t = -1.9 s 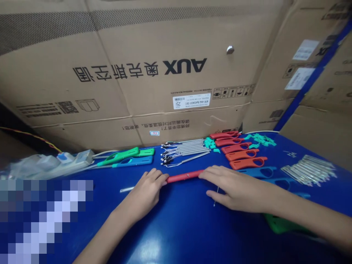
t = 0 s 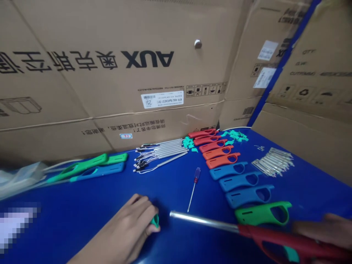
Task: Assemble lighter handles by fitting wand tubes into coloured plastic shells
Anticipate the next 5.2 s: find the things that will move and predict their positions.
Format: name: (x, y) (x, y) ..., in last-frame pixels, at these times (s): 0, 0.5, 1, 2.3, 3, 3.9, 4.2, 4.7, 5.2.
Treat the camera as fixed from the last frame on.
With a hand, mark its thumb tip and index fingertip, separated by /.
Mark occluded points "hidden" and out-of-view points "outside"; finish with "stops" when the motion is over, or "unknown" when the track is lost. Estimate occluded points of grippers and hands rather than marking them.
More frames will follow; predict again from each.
red lighter body shell: hidden hidden (285, 206) (158, 228) (161, 245) (156, 244) (149, 246) (134, 222) (138, 229)
red shell half: hidden hidden hidden hidden hidden hidden (159, 242) (156, 238) (151, 253)
metal wand tube with wires: hidden hidden (218, 149) (145, 160) (167, 174) (174, 173) (178, 172) (180, 174) (182, 175)
small green collar cap: (156, 220) (193, 139) (191, 142) hidden hidden hidden hidden hidden hidden
green plastic trigger: hidden hidden (272, 198) hidden hidden hidden (158, 215) (146, 199) (155, 204)
left hand: (156, 221)/(156, 228) (200, 153)/(200, 150) (196, 149)/(196, 144) (162, 209)/(160, 211) (176, 241)/(167, 239) (167, 237)/(165, 235) (163, 221)/(159, 225) (149, 183)/(154, 186) (153, 194)/(163, 194)

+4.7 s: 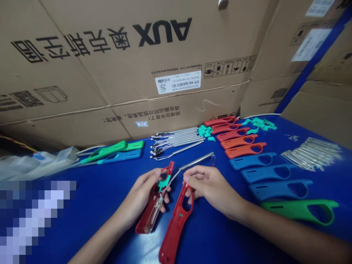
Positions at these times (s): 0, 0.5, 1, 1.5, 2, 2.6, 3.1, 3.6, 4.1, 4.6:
red lighter body shell: (153, 203) (158, 209) (156, 210) (161, 197) (159, 196) (164, 191) (167, 184) (153, 191) (152, 196) (152, 197)
red shell half: (177, 220) (176, 229) stops
metal wand tube with wires: (197, 161) (200, 162) (205, 163) (201, 166) (201, 164) (207, 163) (209, 165) (215, 163) (214, 162) (206, 159)
green plastic trigger: (164, 183) (173, 189) (175, 189) (242, 128) hidden hidden hidden hidden hidden hidden
clear gas tank: (154, 215) (159, 219) (156, 219) (154, 212) (155, 208) (162, 206) (159, 207) (159, 197) (170, 194) (171, 192)
left hand: (166, 168)/(171, 172) (170, 179)/(180, 180) (176, 180)/(183, 189) (176, 181)/(179, 176) (168, 174)/(174, 172) (175, 181)/(182, 174) (171, 174)/(176, 173) (169, 183)/(171, 172) (177, 196)/(173, 180) (176, 195)/(173, 182)
right hand: (181, 178)/(183, 179) (183, 190)/(172, 183) (189, 190)/(180, 196) (249, 131)/(242, 131) (246, 136)/(243, 134) (172, 186)/(169, 192) (174, 192)/(173, 200) (178, 180)/(178, 181) (178, 196)/(176, 182) (179, 196)/(175, 177)

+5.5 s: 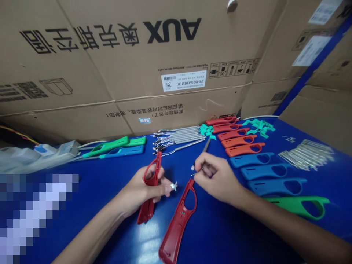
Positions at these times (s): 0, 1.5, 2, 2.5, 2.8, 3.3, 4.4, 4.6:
red lighter body shell: (151, 189) (152, 185) (154, 180) (156, 176) (157, 174) (160, 175) (163, 182) (164, 186)
metal wand tube with wires: (206, 147) (200, 161) (200, 161) (200, 161) (200, 161) (194, 168) (190, 145) (190, 145)
clear gas tank: (171, 188) (339, 147) (324, 146) (312, 144) hidden hidden hidden hidden
left hand: (176, 189)/(160, 179) (175, 176)/(159, 178) unknown
right hand: (197, 177)/(196, 176) (328, 150)/(336, 148) (330, 145)/(334, 146) (324, 147)/(331, 148) (298, 143)/(294, 142) (202, 161)/(198, 164) (177, 179)/(168, 170) (179, 182)/(175, 184)

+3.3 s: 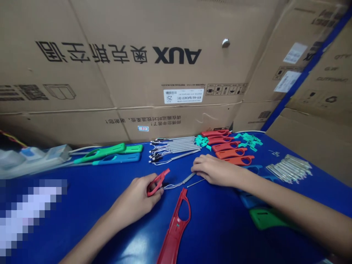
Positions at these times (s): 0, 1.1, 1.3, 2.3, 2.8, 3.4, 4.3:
red lighter body shell: (156, 184) (160, 191) (161, 196) (171, 198) (169, 194) stops
red shell half: (175, 227) (175, 227) (175, 227) (172, 202) (170, 198) stops
metal wand tube with wires: (189, 177) (187, 155) stops
left hand: (162, 188)/(158, 192) (163, 195)/(162, 187) (166, 197)/(167, 191) (171, 206)/(175, 193) (167, 200)/(173, 188) stops
right hand: (198, 171)/(193, 174) (174, 189)/(166, 179) (177, 192)/(172, 194) (190, 205)/(181, 199) (195, 196)/(180, 195) (194, 194)/(183, 192) (194, 193)/(185, 193)

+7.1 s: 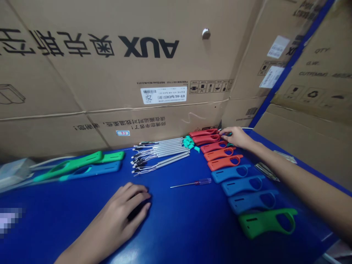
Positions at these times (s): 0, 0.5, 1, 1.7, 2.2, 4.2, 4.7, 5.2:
metal wand tube with wires: (175, 158) (175, 158) (183, 169) (176, 173) (165, 163) (174, 158) stops
blue lighter: (89, 171) (86, 173) (124, 186) (141, 231) (163, 221) hidden hidden (290, 192)
small green collar cap: hidden hidden hidden (96, 224) hidden hidden (136, 184) (194, 144)
green plastic trigger: hidden hidden hidden (129, 223) (157, 217) hidden hidden hidden
left hand: (148, 207)/(152, 199) (120, 185)/(126, 178) (119, 193)/(125, 179) (106, 229)/(117, 217) (144, 229)/(149, 217) unknown
right hand: (222, 136)/(218, 137) (224, 135)/(221, 136) (183, 170)/(181, 172) (170, 179)/(169, 179) (169, 163)/(167, 167) unknown

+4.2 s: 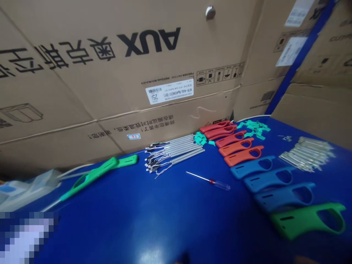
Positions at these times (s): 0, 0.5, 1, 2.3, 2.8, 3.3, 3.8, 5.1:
blue lighter: hidden hidden (326, 185) (181, 247) (187, 250) (196, 242) (190, 252) (193, 263)
blue shell half: hidden hidden hidden hidden (174, 252) (143, 254) hidden hidden
small green collar cap: hidden (154, 186) (207, 139) hidden hidden hidden hidden hidden

